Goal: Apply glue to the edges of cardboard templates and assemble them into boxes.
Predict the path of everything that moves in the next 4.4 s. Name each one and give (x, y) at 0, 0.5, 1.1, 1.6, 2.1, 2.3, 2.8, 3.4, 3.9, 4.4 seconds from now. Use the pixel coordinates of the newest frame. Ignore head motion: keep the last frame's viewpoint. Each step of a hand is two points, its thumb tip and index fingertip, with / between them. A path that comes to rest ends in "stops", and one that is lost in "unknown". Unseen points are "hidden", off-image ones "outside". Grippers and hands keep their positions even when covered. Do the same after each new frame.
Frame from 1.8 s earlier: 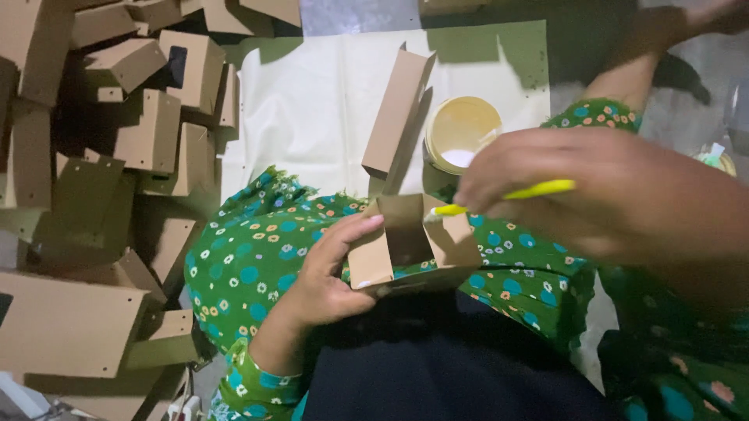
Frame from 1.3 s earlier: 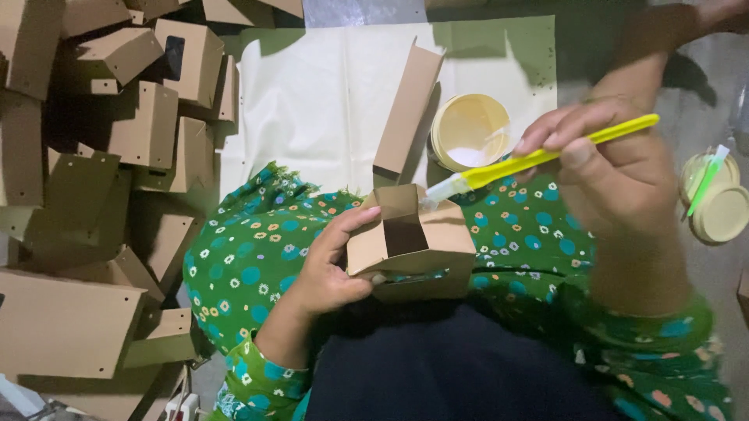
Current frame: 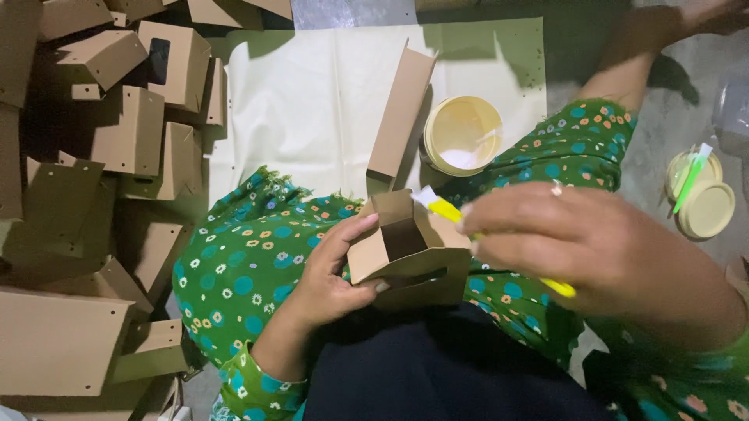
yellow glue brush: (491, 240) (511, 253) (444, 225) (405, 219) (473, 128) (456, 164) (426, 218) (560, 223) (427, 233) (464, 220)
brown cardboard box with window: (407, 254) (409, 255) (431, 250) (419, 259) (425, 252) (426, 256) (420, 253) (304, 188) (306, 179) (295, 186)
left hand: (383, 282)/(375, 219) (381, 283)/(374, 220) (409, 274)/(397, 215) (411, 269)/(404, 213) (406, 270)/(395, 211) (405, 268)/(396, 210) (403, 265)/(395, 212) (332, 240)/(337, 215) (346, 217)/(349, 211) (329, 221)/(332, 212)
right hand: (505, 258)/(480, 247) (517, 268)/(504, 260) (452, 237)/(437, 227) (414, 237)/(393, 226) (484, 118)/(472, 118) (465, 157)/(454, 160) (441, 226)/(425, 224) (575, 218)/(533, 215) (408, 247)/(404, 239) (455, 227)/(446, 218)

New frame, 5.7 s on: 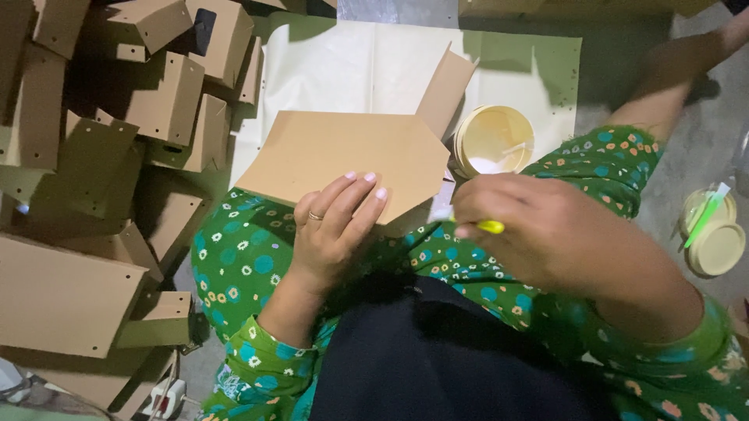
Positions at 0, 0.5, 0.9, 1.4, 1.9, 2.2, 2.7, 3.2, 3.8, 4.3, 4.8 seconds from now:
yellow glue brush: (466, 220) (603, 196) (585, 190) (637, 151) (527, 126) (524, 125) (629, 179) (625, 190) (693, 246) (541, 282) (533, 290)
brown cardboard box with window: (346, 166) (354, 134) (389, 95) (396, 91) stops
brown cardboard box with window: hidden outside outside outside (250, 132) (289, 303) (293, 309) (339, 322) (488, 228) (346, 196) (326, 194)
left hand: (381, 195)/(384, 195) (368, 166)/(353, 97) (426, 63)/(385, 30) outside (134, 138)/(123, 111) (168, 294)/(164, 283) (372, 287)/(382, 254) (317, 261)/(304, 251) (437, 265)/(413, 233) (392, 267)/(393, 270) (380, 273)/(370, 258)
right hand: (460, 237)/(465, 229) (599, 200)/(591, 196) (607, 184)/(597, 186) (651, 148)/(648, 147) (524, 130)/(525, 131) (529, 133)/(530, 138) (656, 165)/(650, 169) (663, 185)/(653, 187) outside (571, 303)/(548, 287) (548, 302)/(532, 293)

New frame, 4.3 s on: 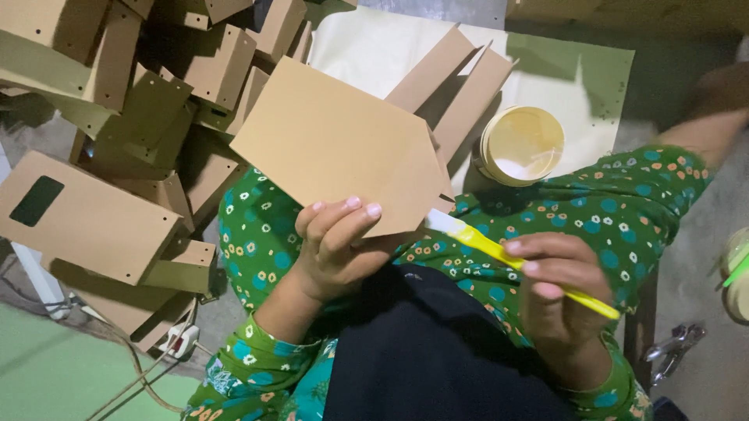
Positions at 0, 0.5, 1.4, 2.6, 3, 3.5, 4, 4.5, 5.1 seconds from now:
yellow glue brush: (521, 264) (510, 269) (475, 267) (472, 222) (498, 226) (507, 202) (450, 210) (449, 206) (465, 222)
brown cardboard box with window: (342, 150) (327, 148) (330, 154) (336, 167) (335, 169) (326, 169) (315, 162) (311, 166) (303, 174)
left hand: (385, 236)/(384, 238) (374, 242)/(366, 225) (374, 243)/(359, 228) (368, 258)/(345, 250) (360, 255)/(347, 250) (363, 245)/(347, 257) (359, 257)/(348, 248) (343, 261)/(335, 247) (340, 246)/(335, 229)
right hand: (546, 286)/(528, 271) (522, 281)/(510, 273) (481, 289)/(473, 274) (472, 241)/(466, 229) (496, 235)/(489, 220) (559, 199)/(534, 200) (442, 218)/(427, 211) (439, 213)/(439, 207) (469, 223)/(458, 222)

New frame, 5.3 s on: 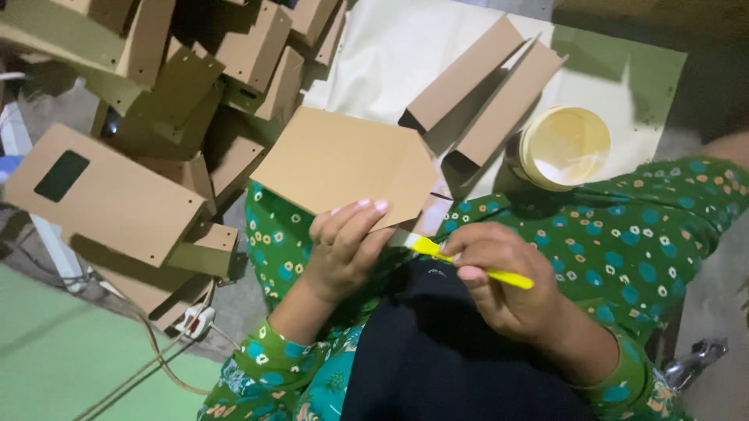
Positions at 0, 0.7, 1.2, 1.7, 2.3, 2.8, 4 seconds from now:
yellow glue brush: (462, 260) (449, 268) (487, 241) (521, 248) (483, 266) (453, 262) (661, 196)
brown cardboard box with window: (348, 170) (342, 171) (339, 171) (336, 171) (336, 170) (343, 173) (340, 155)
left hand: (392, 239)/(395, 230) (387, 234)/(391, 226) (384, 236)/(383, 230) (378, 235)/(380, 230) (377, 233)/(377, 229) (389, 240)/(388, 236) (357, 217)/(357, 203)
right hand: (466, 270)/(458, 260) (447, 276)/(445, 270) (494, 247)/(484, 244) (535, 256)/(522, 252) (499, 282)/(485, 272) (455, 271)/(449, 263) (668, 194)/(658, 195)

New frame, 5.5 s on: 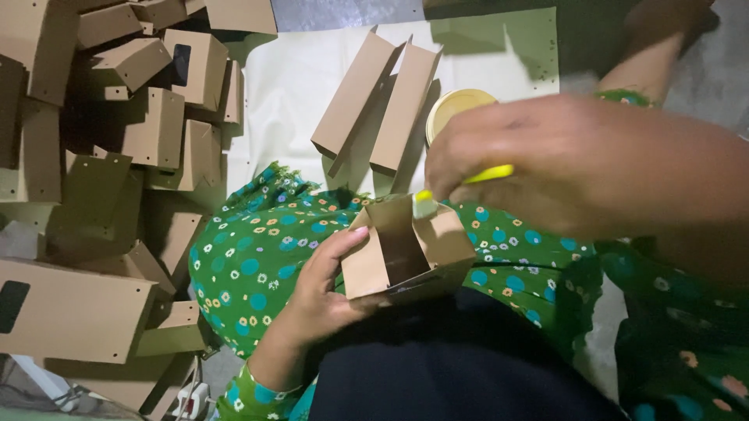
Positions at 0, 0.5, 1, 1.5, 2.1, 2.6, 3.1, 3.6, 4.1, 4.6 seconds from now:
yellow glue brush: (462, 184) (502, 180) (420, 201) (384, 201) (418, 217) (405, 200) (474, 116) (452, 218) (486, 250) (473, 241)
brown cardboard box with window: (407, 251) (396, 251) (420, 247) (419, 245) (406, 235) (406, 240) (410, 235) (408, 238) (387, 244) (377, 244)
left hand: (387, 302)/(363, 232) (376, 295)/(350, 226) (396, 277)/(357, 197) (403, 258)/(387, 205) (398, 246)/(378, 191) (396, 250)/(377, 194) (389, 256)/(371, 195) (390, 262)/(363, 201) (357, 281)/(336, 212) (344, 279)/(331, 211)
right hand: (470, 201)/(452, 206) (487, 203)/(473, 198) (432, 211)/(403, 211) (400, 217)/(379, 210) (429, 230)/(408, 215) (418, 210)/(400, 205) (490, 105)/(480, 106) (454, 235)/(428, 224) (498, 263)/(464, 252) (486, 253)/(466, 247)

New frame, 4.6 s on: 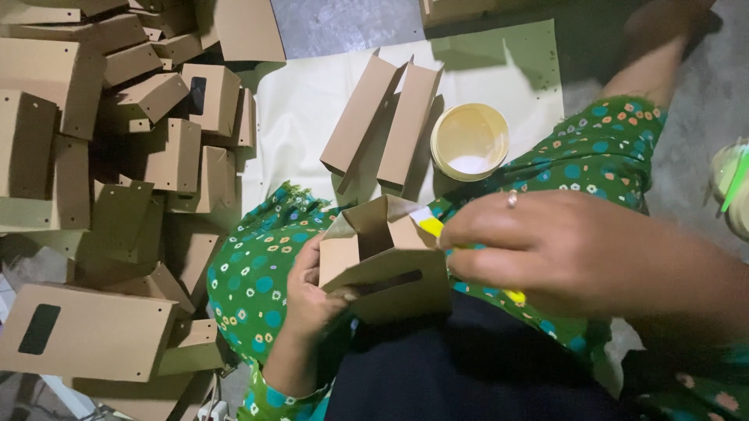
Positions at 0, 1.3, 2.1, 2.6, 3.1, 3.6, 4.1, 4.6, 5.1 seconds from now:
yellow glue brush: (468, 255) (577, 131) (566, 122) (568, 129) (557, 139) (554, 146) (562, 138) (504, 191) (382, 260)
brown cardboard box with window: (384, 260) (334, 95) (325, 101) stops
brown cardboard box with window: (249, 29) (249, 29) outside (290, 268) (342, 295) (357, 321) (323, 337) (160, 267) (185, 250)
left hand: (350, 295)/(338, 229) (352, 77)/(320, 56) (223, 7)/(215, 2) (183, 281)/(168, 242) (370, 263)/(365, 214) (389, 273)/(401, 241) (376, 261)/(381, 242) (266, 249)/(251, 262) (320, 262)/(308, 277)
right hand: (482, 267)/(462, 261) (604, 131)/(601, 129) (590, 121)/(586, 118) (598, 125)/(591, 120) (588, 138)/(583, 134) (585, 144)/(579, 142) (596, 138)/(588, 134) (542, 181)/(527, 184) (400, 269)/(394, 263)

